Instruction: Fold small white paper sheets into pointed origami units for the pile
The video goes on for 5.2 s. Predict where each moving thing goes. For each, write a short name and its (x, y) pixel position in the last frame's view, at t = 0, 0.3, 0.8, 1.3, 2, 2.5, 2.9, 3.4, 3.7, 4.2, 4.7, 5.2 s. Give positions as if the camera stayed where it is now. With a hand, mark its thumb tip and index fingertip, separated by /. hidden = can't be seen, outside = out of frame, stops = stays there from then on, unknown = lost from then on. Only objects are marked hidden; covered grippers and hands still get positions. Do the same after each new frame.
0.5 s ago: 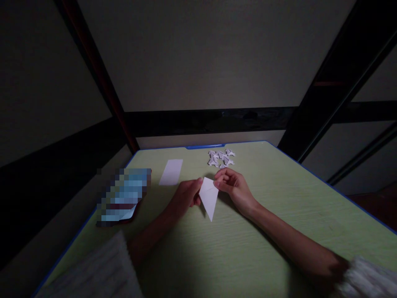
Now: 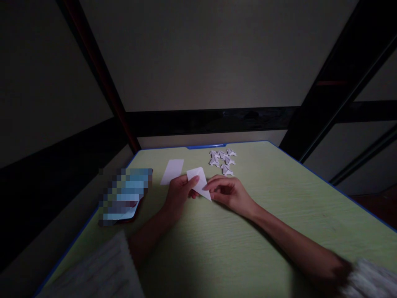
folded white origami paper: (198, 181) (199, 186) (199, 187) (204, 192) (206, 196) (203, 193) (203, 189) (203, 191) (205, 191) (207, 188) (203, 185) (213, 200)
left hand: (199, 178)/(199, 186) (203, 181)/(205, 185) (205, 183)/(200, 192) (208, 191)/(208, 195) (209, 189)/(206, 199) (205, 183)/(200, 196) (204, 181)/(204, 189) (203, 181)/(202, 190) (205, 182)/(202, 190) (204, 181)/(202, 191) (200, 179)/(198, 188) (213, 191)/(210, 198)
right hand: (209, 196)/(205, 192) (205, 203)/(204, 203) (207, 191)/(209, 196) (208, 188)/(214, 192) (209, 188)/(213, 193) (207, 187)/(212, 192) (205, 188)/(213, 188) (205, 185)/(211, 194) (209, 182)/(213, 191) (209, 181)/(215, 195) (207, 186)/(213, 198) (211, 185)/(216, 194)

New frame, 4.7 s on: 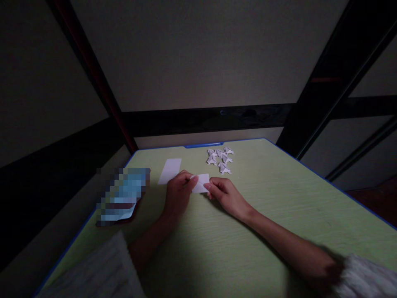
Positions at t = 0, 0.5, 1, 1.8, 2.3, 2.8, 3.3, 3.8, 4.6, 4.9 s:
folded white origami paper: (200, 184) (210, 198) (205, 191) (203, 188) (204, 185) (205, 182) (208, 182) (206, 185) (208, 188) (206, 188)
left hand: (198, 178)/(196, 187) (210, 189)/(208, 196) (205, 184)/(201, 195) (203, 179)/(204, 189) (206, 185)/(204, 193) (203, 178)/(205, 186) (204, 181)/(205, 190) (208, 191)/(208, 185) (205, 185)/(204, 192) (203, 182)/(202, 191)
right hand: (205, 184)/(210, 196) (209, 183)/(214, 192) (207, 182)/(213, 192) (207, 182)/(213, 191) (208, 180)/(216, 191) (207, 184)/(213, 191) (209, 183)/(211, 179) (210, 180)/(212, 186) (212, 192)/(211, 189) (211, 195)/(211, 189)

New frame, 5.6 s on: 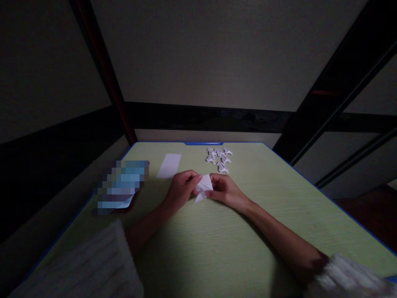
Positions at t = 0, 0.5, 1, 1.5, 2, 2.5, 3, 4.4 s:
folded white origami paper: (204, 187) (213, 183) (213, 182) (202, 176) (208, 178) (212, 188) (210, 187) (206, 187)
left hand: (202, 177)/(201, 185) (212, 194)/(205, 173) (207, 186)/(201, 180) (195, 174)/(189, 177) (199, 179)/(192, 181) (208, 183)/(205, 180) (207, 187)/(202, 180) (202, 181)/(207, 178)
right hand: (205, 196)/(208, 189) (206, 182)/(211, 184) (207, 182)/(213, 182) (212, 178)/(215, 173) (222, 172)/(226, 160) (212, 182)/(209, 164) (214, 179)/(213, 168) (214, 176)/(215, 172)

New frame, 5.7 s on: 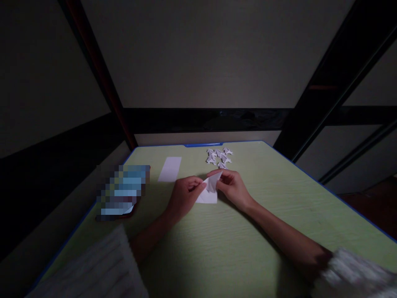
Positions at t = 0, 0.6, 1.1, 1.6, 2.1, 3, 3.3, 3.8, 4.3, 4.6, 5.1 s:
folded white origami paper: (209, 190) (210, 191) (208, 194) (207, 194) (208, 195) (210, 194) (209, 194) (208, 194) (207, 195) stops
left hand: (207, 185)/(206, 188) (206, 187)/(206, 190) (205, 185)/(209, 191) (204, 184)/(206, 191) (207, 184)/(210, 190) (206, 191)/(207, 183) (206, 190)/(205, 183) (205, 187)/(206, 182) (204, 186)/(204, 180) stops
right hand: (210, 183)/(208, 177) (211, 184)/(209, 181) (211, 184)/(208, 184) (205, 190)/(207, 184) (207, 187)/(211, 181) (209, 182)/(207, 185) (209, 184)/(206, 185) (209, 183)/(205, 183) (209, 186)/(202, 186) (210, 189)/(199, 187) (209, 196)/(198, 188)

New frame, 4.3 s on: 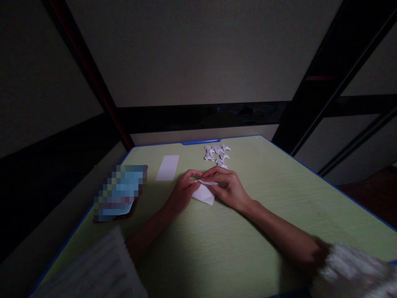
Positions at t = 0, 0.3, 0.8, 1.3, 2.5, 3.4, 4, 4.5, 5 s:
left hand: (202, 183)/(202, 177) (202, 183)/(202, 176) (201, 182)/(201, 176) (199, 178)/(202, 172) (204, 183)/(201, 183) (204, 183)/(205, 188) (204, 186)/(206, 190) (205, 186)/(209, 189) (205, 184)/(203, 193)
right hand: (207, 183)/(199, 183) (208, 186)/(197, 184) (207, 193)/(195, 185) (204, 184)/(204, 181) (208, 179)/(208, 182) (209, 179)/(208, 180) (206, 183)/(209, 187) (207, 182)/(209, 185) (205, 183)/(210, 187)

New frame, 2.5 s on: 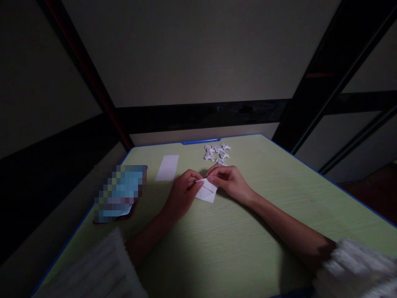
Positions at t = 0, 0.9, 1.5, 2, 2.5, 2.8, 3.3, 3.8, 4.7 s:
left hand: (204, 182)/(202, 182) (204, 183)/(205, 188) (204, 186)/(207, 190) (205, 186)/(209, 188) (205, 184)/(203, 193) (203, 182)/(203, 191) (201, 182)/(205, 185) (204, 186)/(204, 193) (205, 181)/(201, 192)

